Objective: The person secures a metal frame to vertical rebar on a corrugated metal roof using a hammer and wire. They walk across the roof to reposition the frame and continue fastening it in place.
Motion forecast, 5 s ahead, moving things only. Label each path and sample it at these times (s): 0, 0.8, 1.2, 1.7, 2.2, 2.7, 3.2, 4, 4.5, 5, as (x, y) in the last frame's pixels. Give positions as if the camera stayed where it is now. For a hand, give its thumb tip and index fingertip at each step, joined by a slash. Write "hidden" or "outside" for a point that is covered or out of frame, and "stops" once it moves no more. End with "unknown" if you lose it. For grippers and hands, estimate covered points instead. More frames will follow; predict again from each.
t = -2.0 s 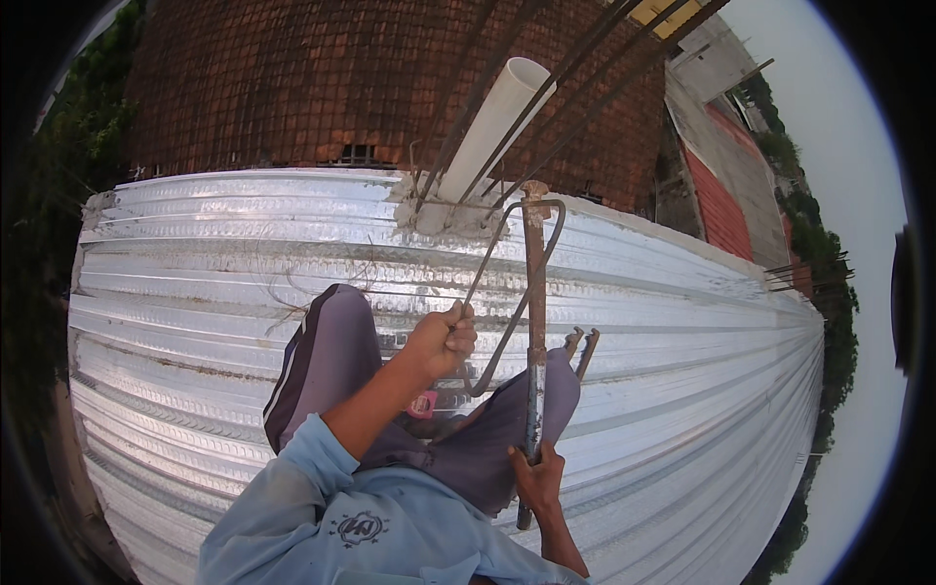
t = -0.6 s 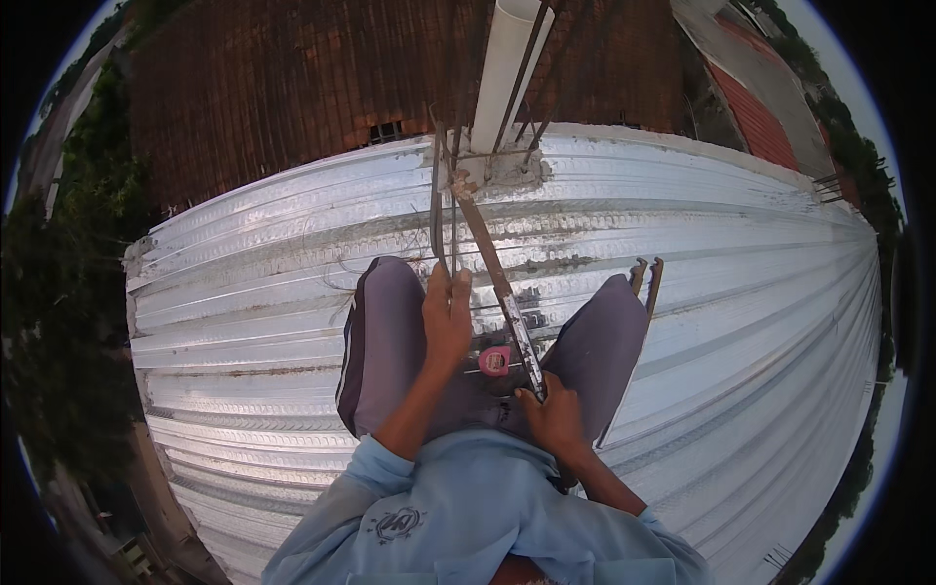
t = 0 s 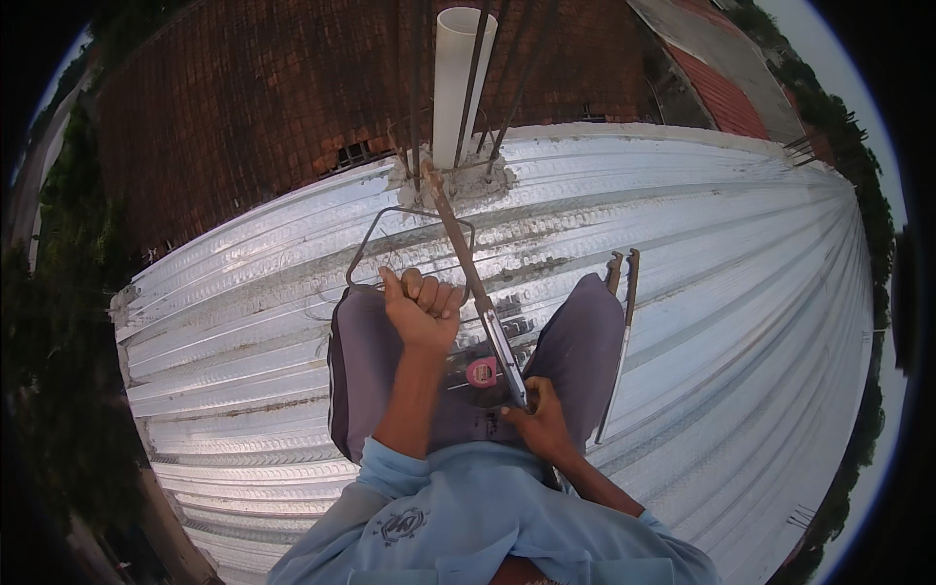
square rebar stirrup frame: (411, 260) (351, 330) (324, 257) (339, 190) (375, 184) (398, 215) (416, 253) (437, 257) (382, 292) (366, 298)
long rusty rebar bender with chrome handle: (484, 307) (506, 343) (484, 323) (481, 294) (490, 287) (506, 284) (511, 311) (528, 323) (473, 338) (455, 342)
left hand: (383, 271)/(413, 298) (297, 374)/(324, 383) (290, 315)/(319, 330) (322, 276)/(359, 287) (371, 282)/(401, 302) (374, 279)/(415, 296) (399, 292)/(417, 326) (417, 299)/(430, 320) (342, 347)/(354, 341) (331, 347)/(338, 350)
right hand: (510, 410)/(523, 395) (493, 384)/(491, 367) (475, 360)/(481, 356) (461, 305)/(470, 313) (472, 298)/(479, 308) (484, 310)/(495, 303) (505, 338)/(519, 327) (515, 348)/(527, 339) (470, 362)/(482, 350) (449, 361)/(459, 345)

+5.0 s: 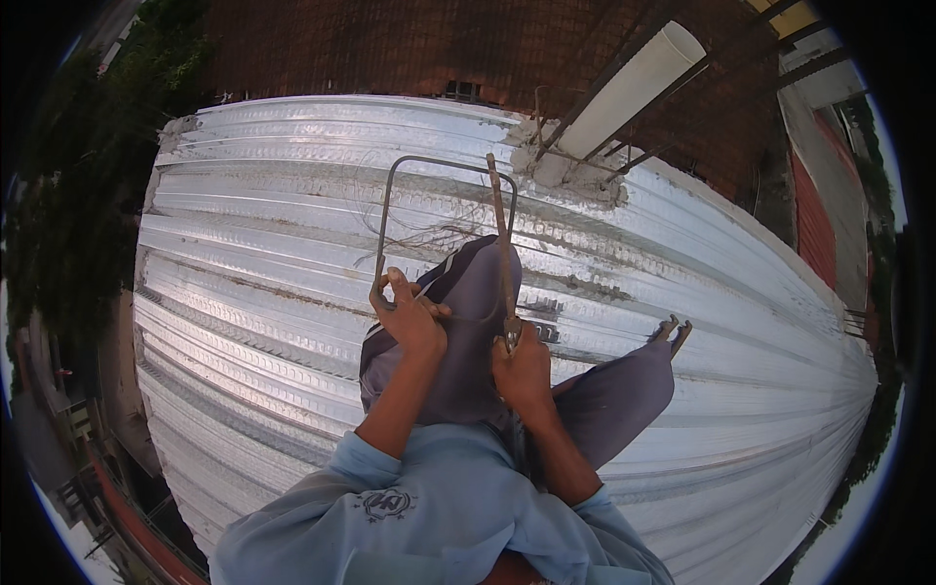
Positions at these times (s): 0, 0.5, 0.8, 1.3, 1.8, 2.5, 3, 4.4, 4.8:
square rebar stirrup frame: (446, 238) (441, 245) (452, 243) (456, 243) (442, 215) (497, 166) (476, 152) (479, 150) (538, 142)
long rusty rebar bender with chrome handle: (512, 325) (504, 324) (511, 319) (512, 328) (501, 311) (537, 270) (528, 266) (540, 266) (593, 282)
left hand: (388, 271)/(389, 275) (370, 262)/(384, 268) (396, 256)/(397, 265) (399, 251)/(397, 259) (394, 223)/(396, 238) (449, 162)/(440, 171) (424, 156)/(416, 167) (425, 151)/(421, 164) (458, 140)/(454, 149)
right hand: (498, 340)/(513, 330) (493, 338)/(512, 326) (501, 344)/(519, 332) (502, 353)/(518, 339) (488, 340)/(505, 318) (511, 317)/(519, 317) (500, 336)/(511, 335) (523, 332)/(530, 330) (553, 368)/(561, 364)

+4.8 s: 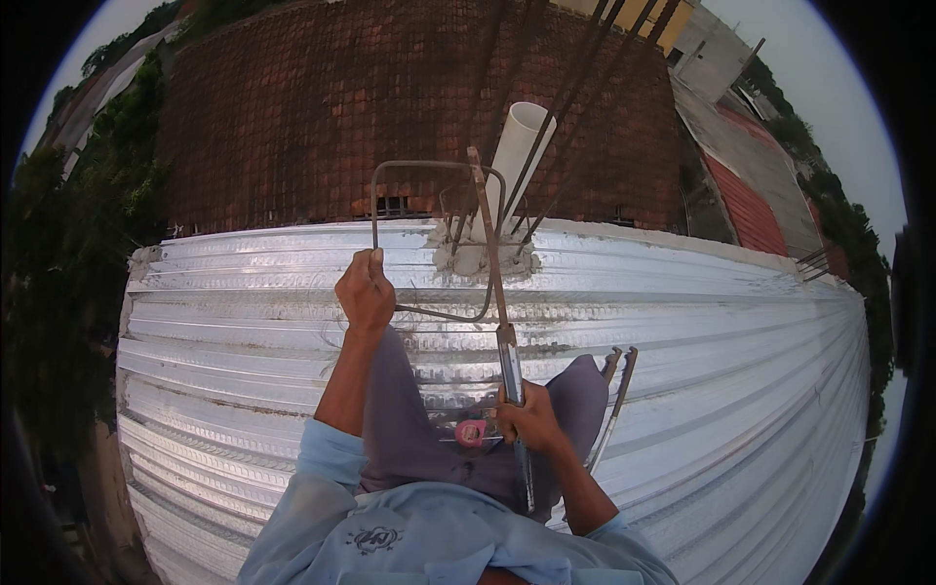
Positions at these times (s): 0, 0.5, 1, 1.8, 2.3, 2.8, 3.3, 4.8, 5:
square rebar stirrup frame: (436, 238) (461, 236) (460, 265) (430, 353) (486, 410) (500, 421) (527, 377) (528, 365) (523, 381)
long rusty rebar bender with chrome handle: (506, 332) (533, 355) (653, 359) (585, 431) (625, 403) (619, 375) (643, 353) (626, 340) (618, 336)
left hand: (378, 251)/(377, 258) (400, 245)/(395, 246) (395, 266)/(393, 276) (456, 406)/(460, 424) (486, 459)/(473, 480) (497, 473)/(477, 489) (461, 360)/(474, 372) (474, 316)/(477, 328) (498, 323)/(490, 323)
right hand: (494, 409)/(500, 405) (508, 429)/(516, 424) (618, 415)/(623, 413) (576, 438)/(579, 449) (595, 430)/(601, 436) (572, 410)/(583, 410) (595, 378)/(610, 384) (594, 353)/(604, 353) (584, 354)/(595, 351)

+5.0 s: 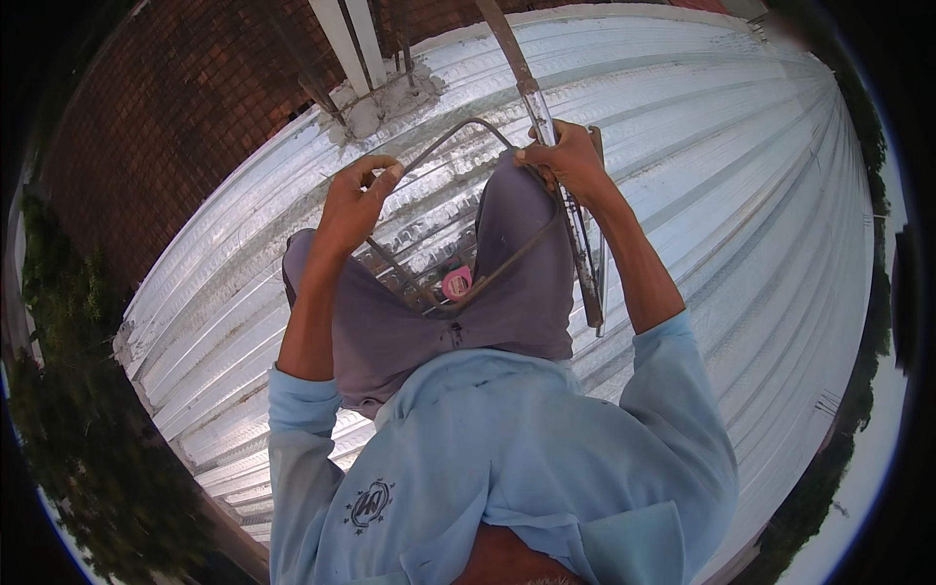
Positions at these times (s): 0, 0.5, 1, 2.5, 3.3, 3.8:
square rebar stirrup frame: (461, 216) (461, 234) (456, 211) (486, 189) (487, 129) hidden
long rusty rebar bender with chrome handle: (541, 117) (574, 137) (573, 246) (575, 235) stops
left hand: (394, 170)/(393, 174) (390, 222)/(400, 228) (389, 218)/(402, 221) (416, 185)/(431, 180) (365, 137)/(384, 126) unknown
right hand: (519, 155)/(533, 146) (558, 165)/(571, 168) (553, 257)/(560, 264) (612, 134)/(591, 136) (618, 86)/(598, 104) unknown

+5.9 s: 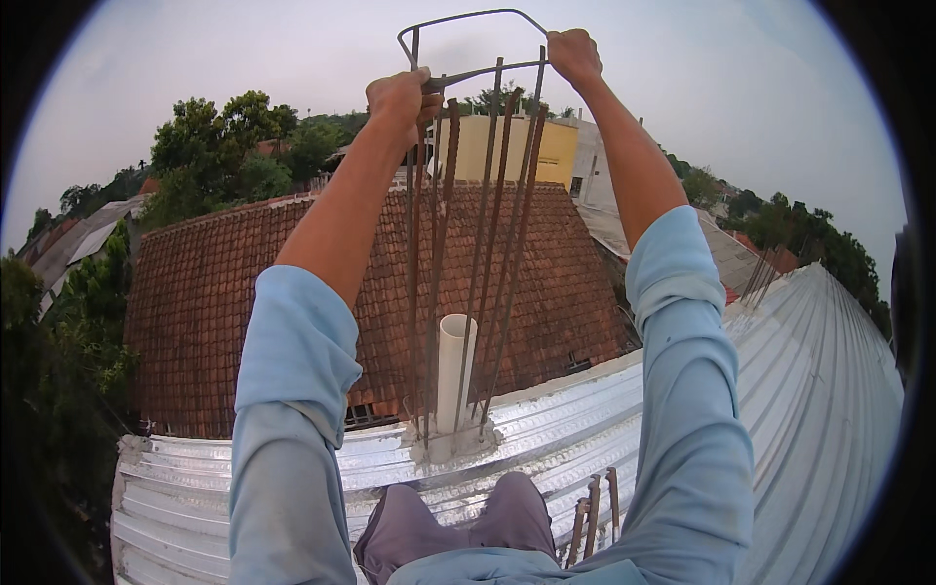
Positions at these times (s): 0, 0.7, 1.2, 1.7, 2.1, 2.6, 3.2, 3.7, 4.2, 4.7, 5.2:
square rebar stirrup frame: (475, 48) (487, 48) (491, 55) (476, 73) (473, 69) (484, 72) (482, 90) (488, 99) (489, 108) (485, 108) (484, 127)
left hand: (428, 72)/(428, 80) (469, 61)/(467, 68) (477, 51)/(477, 56) (423, 46)/(423, 53) (422, 47)/(425, 51) (428, 46)/(432, 52) (423, 73)/(420, 80) (432, 76)/(424, 83) (433, 86)/(425, 94) (429, 93)/(398, 75) (422, 85)/(426, 82)
right hand: (551, 39)/(556, 51) (546, 37)/(548, 39) (549, 56)/(547, 65) (529, 78)/(524, 82) (525, 80)/(522, 87) (541, 77)/(540, 83) (542, 91)/(545, 99) (550, 105)/(549, 116) (546, 114)/(550, 124) (542, 112)/(543, 123) (539, 143)/(535, 152)

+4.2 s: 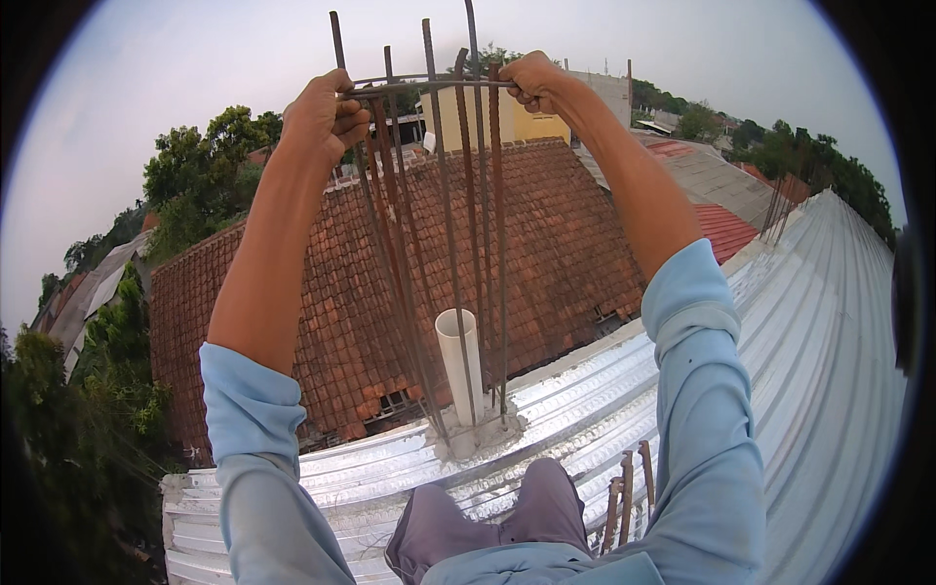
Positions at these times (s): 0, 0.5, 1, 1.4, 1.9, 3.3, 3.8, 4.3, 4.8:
square rebar stirrup frame: (427, 83) (426, 83) (431, 105) (428, 103) (435, 98) (451, 288) (455, 328) (458, 353) (468, 349)
left hand: (348, 77)/(344, 89) (351, 85)/(320, 74) (342, 79)/(353, 72) (321, 75)/(354, 86) (325, 69)/(359, 86) (388, 285)/(395, 277) (397, 324)/(402, 314) (403, 347)/(406, 340) (414, 368)/(417, 372)
right hand: (501, 73)/(508, 85) (497, 73)/(501, 84) (502, 109)/(500, 120) (505, 107)/(505, 117) (507, 103)/(507, 113) (514, 279)/(504, 286) (512, 317)/(501, 317) (501, 324)/(497, 325) (575, 460)/(573, 460)

